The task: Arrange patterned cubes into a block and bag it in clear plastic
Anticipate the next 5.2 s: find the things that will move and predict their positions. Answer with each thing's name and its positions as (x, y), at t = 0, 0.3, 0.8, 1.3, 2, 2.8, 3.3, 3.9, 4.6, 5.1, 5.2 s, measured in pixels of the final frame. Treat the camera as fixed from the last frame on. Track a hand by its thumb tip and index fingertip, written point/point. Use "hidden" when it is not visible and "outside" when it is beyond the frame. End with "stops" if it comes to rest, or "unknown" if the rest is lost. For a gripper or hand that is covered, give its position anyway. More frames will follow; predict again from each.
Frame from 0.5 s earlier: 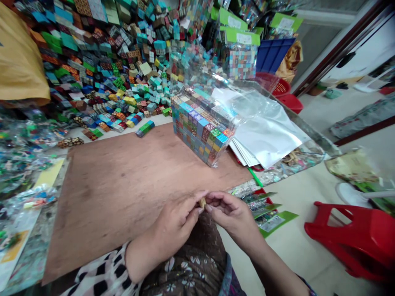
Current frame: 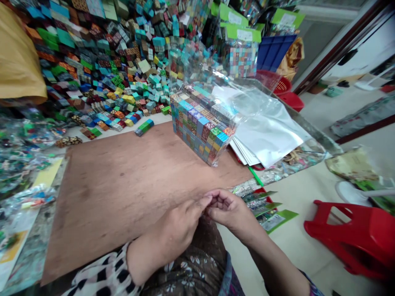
peanut in its shell: hidden hidden hidden (198, 197) (199, 199) (198, 200) (192, 194) (190, 192) (193, 196) stops
left hand: (195, 215)/(214, 196) (195, 214)/(215, 196) (194, 211)/(213, 196) (190, 200)/(207, 189) (195, 200)/(203, 193) (187, 198)/(199, 194) (187, 188)/(187, 185) (185, 183)/(183, 183) (194, 195)/(187, 186) (201, 202)/(195, 192) (199, 203)/(196, 193)
right hand: (206, 214)/(206, 200) (207, 213)/(207, 201) (204, 210)/(205, 198) (199, 204)/(201, 195) (199, 203)/(200, 197) (196, 201)/(197, 195) (200, 197)/(196, 191) (198, 200)/(197, 189) (199, 201)/(196, 188) (202, 198)/(194, 191) (202, 198)/(194, 191)

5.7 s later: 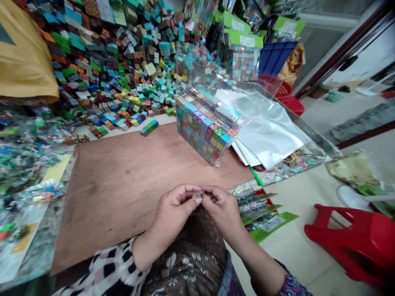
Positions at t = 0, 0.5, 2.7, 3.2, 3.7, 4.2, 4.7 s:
peanut in its shell: (196, 197) (195, 194) (187, 188) (199, 197) (199, 196) (200, 199) (196, 199)
left hand: (202, 200)/(201, 192) (202, 196)/(200, 190) (184, 188)/(188, 184) (197, 194)/(199, 190) (202, 196)/(199, 193) (204, 197)/(198, 198) (202, 198)/(196, 200)
right hand: (203, 196)/(197, 191) (202, 195)/(196, 188) (230, 253)/(220, 219) (210, 202)/(200, 198) (206, 201)/(199, 199) (205, 202)/(199, 207) (201, 201)/(196, 203)

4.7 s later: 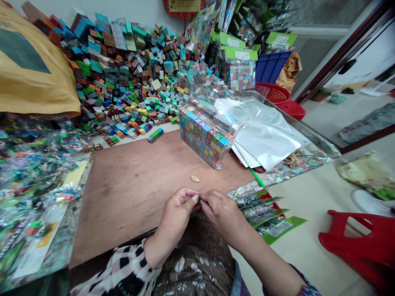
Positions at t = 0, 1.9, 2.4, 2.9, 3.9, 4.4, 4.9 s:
peanut in its shell: (199, 198) (201, 194) (202, 196) (203, 196) (213, 205) (209, 202) (209, 199)
left hand: (204, 196)/(199, 198) (196, 194)/(197, 188) (196, 196)/(197, 190) (198, 197)/(199, 192) (212, 208)/(210, 199) (211, 204)/(210, 195) (212, 202)/(207, 194)

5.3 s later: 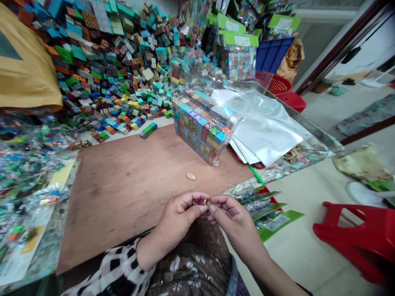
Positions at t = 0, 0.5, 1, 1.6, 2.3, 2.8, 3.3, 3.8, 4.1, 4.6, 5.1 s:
peanut in its shell: (207, 202) hidden hidden hidden (201, 198) (196, 191) (185, 184) (183, 183) (181, 187) hidden hidden
tan peanut shell half: (191, 176) (191, 176) (191, 176) (191, 176) (191, 176) (191, 176) (191, 176) (192, 175) (185, 183) (198, 191) hidden
left hand: (207, 208)/(210, 200) (205, 208)/(217, 206) (205, 209)/(219, 212) (203, 208)/(218, 208) (199, 195)/(200, 190) (195, 188)/(193, 186) (183, 182)/(183, 181) (182, 182)/(181, 180) (184, 183)/(182, 180) (194, 191)/(191, 191) (194, 190)/(194, 193)
right hand: (209, 205)/(210, 204) (207, 207)/(212, 206) (206, 208)/(210, 208) (205, 205)/(209, 204) (206, 202)/(207, 200) (247, 289)/(246, 256) unknown

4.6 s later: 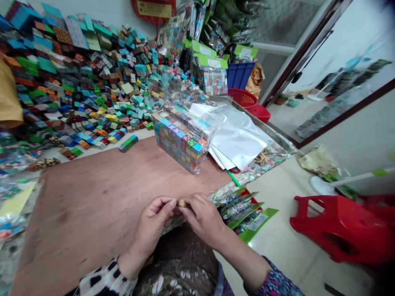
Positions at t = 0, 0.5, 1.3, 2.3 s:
left hand: (176, 202)/(174, 203) (176, 202)/(177, 205) (177, 201)/(178, 205) (110, 233)/(119, 227)
right hand: (184, 206)/(182, 206) (272, 152)/(274, 152) (267, 153)/(272, 152) (170, 197)/(167, 185)

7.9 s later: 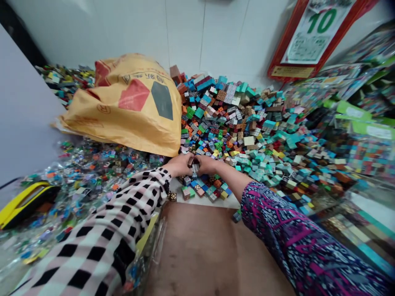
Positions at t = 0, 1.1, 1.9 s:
handful of patterned cubes: (194, 165) (213, 251) (213, 251)
right hand: (199, 174)/(192, 161) (223, 209)/(223, 204) (219, 203)/(221, 191)

